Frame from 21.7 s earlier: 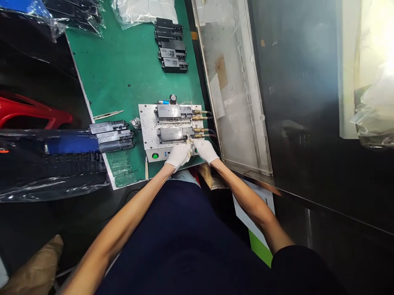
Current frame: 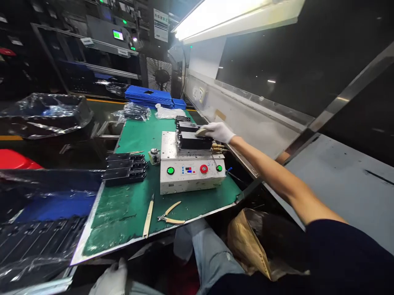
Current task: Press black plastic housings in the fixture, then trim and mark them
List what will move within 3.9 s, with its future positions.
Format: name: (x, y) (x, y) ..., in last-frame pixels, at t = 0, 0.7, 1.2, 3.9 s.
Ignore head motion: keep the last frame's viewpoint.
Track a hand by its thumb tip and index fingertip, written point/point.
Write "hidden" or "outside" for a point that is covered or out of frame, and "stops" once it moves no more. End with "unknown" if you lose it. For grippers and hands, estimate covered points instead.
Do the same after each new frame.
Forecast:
small beige wiping cloth: (201, 132) (176, 134) hidden (214, 134)
left hand: (124, 257)/(121, 264) (118, 258)/(121, 266) (114, 261)/(119, 268) (116, 264)/(115, 272)
right hand: (203, 134)/(197, 130) (179, 134)/(177, 134) (178, 137)/(176, 136) (216, 134)/(211, 130)

